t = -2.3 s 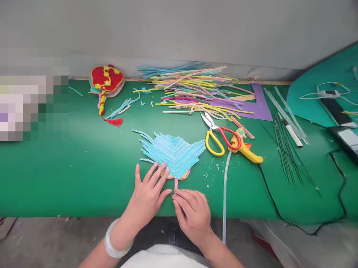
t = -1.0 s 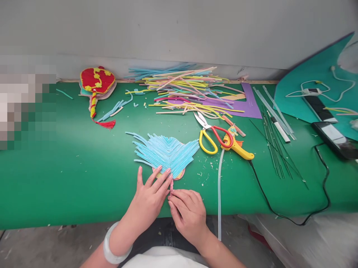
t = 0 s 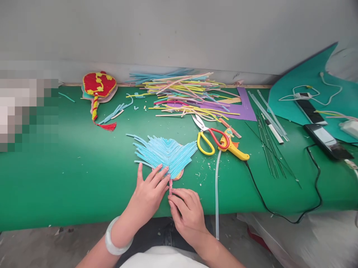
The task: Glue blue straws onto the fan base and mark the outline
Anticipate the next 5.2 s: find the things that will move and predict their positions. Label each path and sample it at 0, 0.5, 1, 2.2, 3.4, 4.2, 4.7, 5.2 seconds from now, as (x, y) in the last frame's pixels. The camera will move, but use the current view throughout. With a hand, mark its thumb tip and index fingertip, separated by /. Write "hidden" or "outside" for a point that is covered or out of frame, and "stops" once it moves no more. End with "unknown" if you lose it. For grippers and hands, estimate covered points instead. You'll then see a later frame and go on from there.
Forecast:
yellow hot glue gun: (230, 145) (230, 145) (230, 145) (233, 145) (260, 139) stops
scissors with red and yellow handles: (206, 135) (206, 135) (206, 135) (206, 135) (206, 135) (218, 142) (220, 138) (221, 139)
left hand: (166, 184)/(172, 177) (167, 184)/(172, 179) (169, 183)/(173, 178) (160, 169)/(168, 158) (161, 163)/(169, 154) (165, 164)/(165, 145) (113, 111)/(114, 110) (128, 104)/(128, 106)
right hand: (175, 201)/(168, 199) (225, 205)/(223, 198) (171, 174)/(166, 158) (217, 152)/(222, 142) (254, 149)/(255, 151) (224, 153)/(230, 150) (219, 149)/(220, 144) (204, 153)/(200, 149)

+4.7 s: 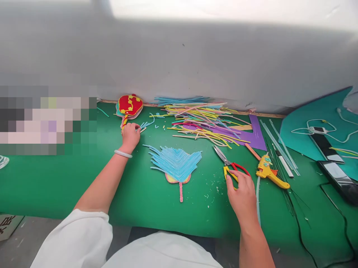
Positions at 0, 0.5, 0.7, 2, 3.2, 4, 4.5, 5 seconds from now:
short light blue pipe cleaner: hidden hidden (148, 118) (203, 190) (198, 169) stops
left hand: (140, 129)/(140, 128) (151, 122)/(150, 123) (149, 119)/(149, 119) (190, 199)/(188, 205) (174, 180)/(173, 185) (173, 180)/(172, 182) stops
right hand: (229, 177)/(230, 171) (215, 178)/(211, 173) (215, 178)/(212, 174) (191, 194)/(190, 196) (192, 169)/(197, 178) stops

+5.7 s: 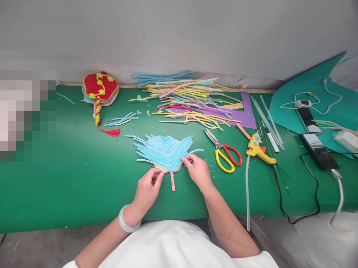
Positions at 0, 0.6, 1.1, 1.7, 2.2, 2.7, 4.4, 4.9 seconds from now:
short light blue pipe cleaner: (189, 156) (188, 155) (188, 155) (188, 155) (188, 154) (189, 154) (178, 151) (180, 151)
left hand: (162, 174)/(163, 174) (163, 174)/(162, 177) (161, 171)/(162, 171) (140, 109)/(143, 106) (141, 101)/(142, 103) (140, 105)/(136, 97) (182, 160)/(179, 160) (182, 161)/(179, 162)
right hand: (181, 157)/(186, 165) (181, 157)/(186, 166) (181, 156)/(186, 166) (181, 156)/(186, 166) (181, 156)/(186, 166) (181, 156)/(186, 166) (252, 152)/(259, 140) (256, 155)/(271, 138)

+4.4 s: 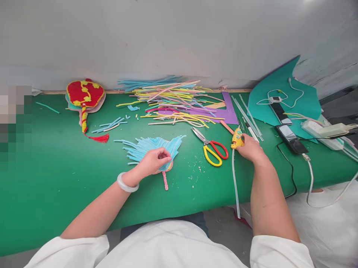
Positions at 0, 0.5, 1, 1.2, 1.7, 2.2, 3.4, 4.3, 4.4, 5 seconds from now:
yellow hot glue gun: (238, 140) (243, 141) (273, 148) (250, 150) (194, 177) (189, 175) (187, 176) (186, 179) stops
short light blue pipe cleaner: (168, 151) (170, 150) (170, 143) (164, 142) (167, 142) stops
right hand: (237, 146)/(241, 134) (240, 148)/(250, 132) (260, 151)/(258, 148) (246, 150)/(237, 150) (191, 176)/(186, 186) (183, 176)/(182, 187) (182, 177)/(182, 188) (181, 181)/(182, 191) stops

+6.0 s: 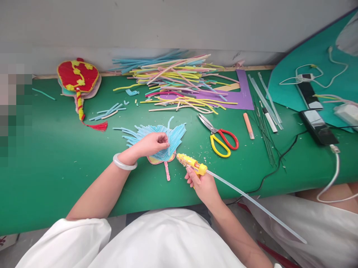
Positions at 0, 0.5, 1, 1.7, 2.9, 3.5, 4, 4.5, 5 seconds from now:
yellow hot glue gun: (193, 165) (193, 164) (193, 163) (193, 163) (192, 164) (190, 166) (192, 163) (194, 162) (214, 147)
right hand: (187, 166)/(187, 178) (187, 165)/(188, 178) (187, 164)/(188, 177) (187, 164)/(188, 177) (187, 165)/(188, 179) (186, 167)/(187, 182) (187, 164)/(188, 179) (188, 163)/(189, 177) (208, 147)/(206, 155)

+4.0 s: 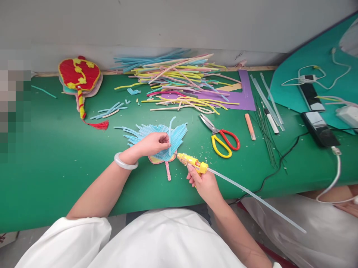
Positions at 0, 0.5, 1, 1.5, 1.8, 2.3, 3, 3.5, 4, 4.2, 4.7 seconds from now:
yellow hot glue gun: (194, 163) (195, 162) (215, 147) (213, 145) (208, 147) (225, 134) stops
scissors with red and yellow handles: (219, 136) (219, 136) (219, 136) (219, 136) (219, 136) (221, 123) stops
short light blue pipe cleaner: (170, 132) (170, 132) (169, 130) (170, 129) (171, 130) (171, 132) (179, 141) (184, 146) stops
left hand: (171, 146)/(167, 147) (171, 146)/(167, 147) (172, 145)/(167, 146) (173, 146)/(167, 147) (172, 147)/(168, 148) (173, 148)/(168, 149) (174, 156)/(171, 159) (168, 142)/(163, 145) (168, 142)/(163, 145) (168, 143)/(163, 145) (171, 149)/(164, 148)
right hand: (188, 164)/(189, 179) (189, 163)/(190, 177) (210, 147)/(207, 155) (219, 139)/(215, 160) (210, 146)/(211, 158) (225, 134)/(227, 145) (176, 151)/(177, 151) (178, 149)/(183, 149) (177, 148)/(183, 146) stops

